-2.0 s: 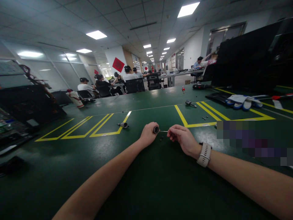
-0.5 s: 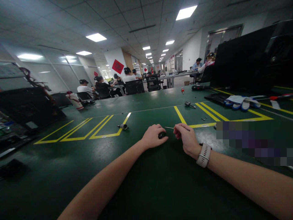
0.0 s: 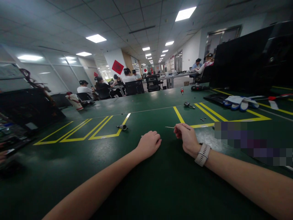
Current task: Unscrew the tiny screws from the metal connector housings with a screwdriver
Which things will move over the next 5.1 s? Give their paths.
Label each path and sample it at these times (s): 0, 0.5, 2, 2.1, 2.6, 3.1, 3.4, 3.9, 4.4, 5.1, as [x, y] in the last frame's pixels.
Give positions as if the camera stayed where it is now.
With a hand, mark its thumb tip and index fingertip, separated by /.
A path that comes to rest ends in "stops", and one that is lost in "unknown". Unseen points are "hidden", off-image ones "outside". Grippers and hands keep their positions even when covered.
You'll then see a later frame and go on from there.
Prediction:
metal connector housing: hidden hidden hidden hidden [178, 168] [146, 135] [138, 136] [149, 136] [159, 146] [161, 151]
purple-handled screwdriver: [177, 127] [177, 128] [177, 128] [177, 128] [173, 127] [154, 143] [149, 161] [193, 147] [200, 153] [202, 163]
left hand: [160, 140]/[159, 143] [129, 137]/[127, 140] [173, 153]/[170, 157] [179, 156]/[177, 160] [189, 178]/[186, 157] [155, 133]/[153, 134] [139, 119]/[141, 126] [153, 135]/[153, 130] [162, 152]/[161, 140] [163, 155]/[163, 144]
right hand: [175, 125]/[175, 129] [174, 126]/[174, 129] [174, 126]/[174, 130] [174, 126]/[174, 130] [168, 128]/[169, 129] [148, 147]/[147, 145] [150, 171]/[145, 171] [188, 148]/[181, 151] [190, 145]/[195, 161] [192, 154]/[195, 171]

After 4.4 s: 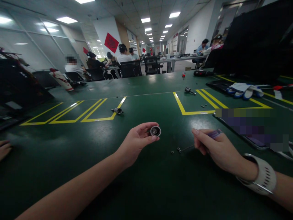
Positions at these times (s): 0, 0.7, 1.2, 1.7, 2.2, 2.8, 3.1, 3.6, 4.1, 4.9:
metal connector housing: [155, 131] [157, 137] [158, 138] [158, 138] [161, 142] [161, 147] [162, 148] [162, 149] [158, 144] [159, 142]
purple-handled screwdriver: [202, 140] [207, 152] [199, 147] [199, 154] [196, 175] [192, 184] [191, 188] [190, 188] [203, 168] [198, 169]
tiny screw: [180, 151] [176, 149] [174, 149] [175, 149] hidden hidden hidden hidden hidden hidden
left hand: [159, 138]/[158, 125] [160, 142]/[160, 129] [161, 143]/[161, 130] [161, 144]/[161, 131] [163, 148]/[163, 134] [164, 149]/[164, 139] [165, 149]/[165, 140] [166, 150]/[166, 142] [162, 144]/[162, 137] [163, 144]/[160, 135]
right hand: [192, 132]/[195, 148] [196, 142]/[197, 160] [187, 139]/[190, 155] [186, 145]/[190, 161] [185, 174]/[182, 176] [181, 180]/[180, 184] [176, 179]/[174, 181] [176, 178]/[172, 180] [189, 160]/[190, 175] [186, 162]/[189, 176]

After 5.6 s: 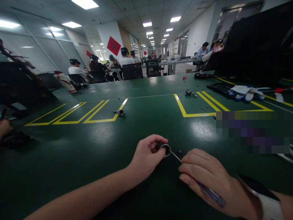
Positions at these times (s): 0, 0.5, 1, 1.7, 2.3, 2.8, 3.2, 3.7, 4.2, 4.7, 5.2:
metal connector housing: [165, 150] [165, 150] [165, 150] [162, 142] [164, 141] [169, 148] [169, 152] stops
purple-handled screwdriver: [197, 180] [196, 185] [195, 185] [206, 148] [205, 154] [205, 172] [202, 176] [200, 183] [198, 183] [197, 186] [197, 186]
left hand: [168, 150]/[169, 142] [167, 150]/[169, 144] [167, 151]/[170, 144] [165, 146]/[164, 135] [167, 146]/[163, 134] [171, 151]/[169, 140] [169, 152]/[172, 146] [167, 151]/[171, 147] stops
right hand: [183, 175]/[183, 179] [183, 178]/[183, 183] [182, 177]/[184, 186] [194, 139]/[198, 158] [192, 145]/[198, 162] [193, 168]/[192, 179] [189, 172]/[188, 181] [186, 177]/[185, 183] [184, 176]/[183, 181] [183, 178]/[183, 183] [183, 180]/[180, 183]

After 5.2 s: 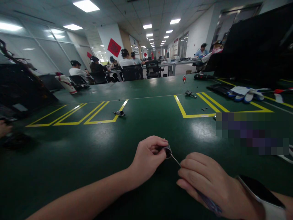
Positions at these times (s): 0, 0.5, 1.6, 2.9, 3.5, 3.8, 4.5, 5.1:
metal connector housing: [167, 152] [139, 119] [150, 123] [149, 123] stops
purple-handled screwdriver: [196, 186] [193, 160] [166, 130] [168, 125] [164, 123] [168, 125] [167, 124] [164, 124]
left hand: [166, 151]/[169, 147] [147, 125]/[143, 114] [155, 125]/[152, 125] stops
right hand: [183, 180]/[180, 183] [180, 158]/[179, 167] [159, 130]/[159, 132] [162, 124]/[160, 125] [164, 123]/[161, 124] [163, 124]/[159, 126] [163, 123]/[159, 125] [164, 122]/[161, 123]

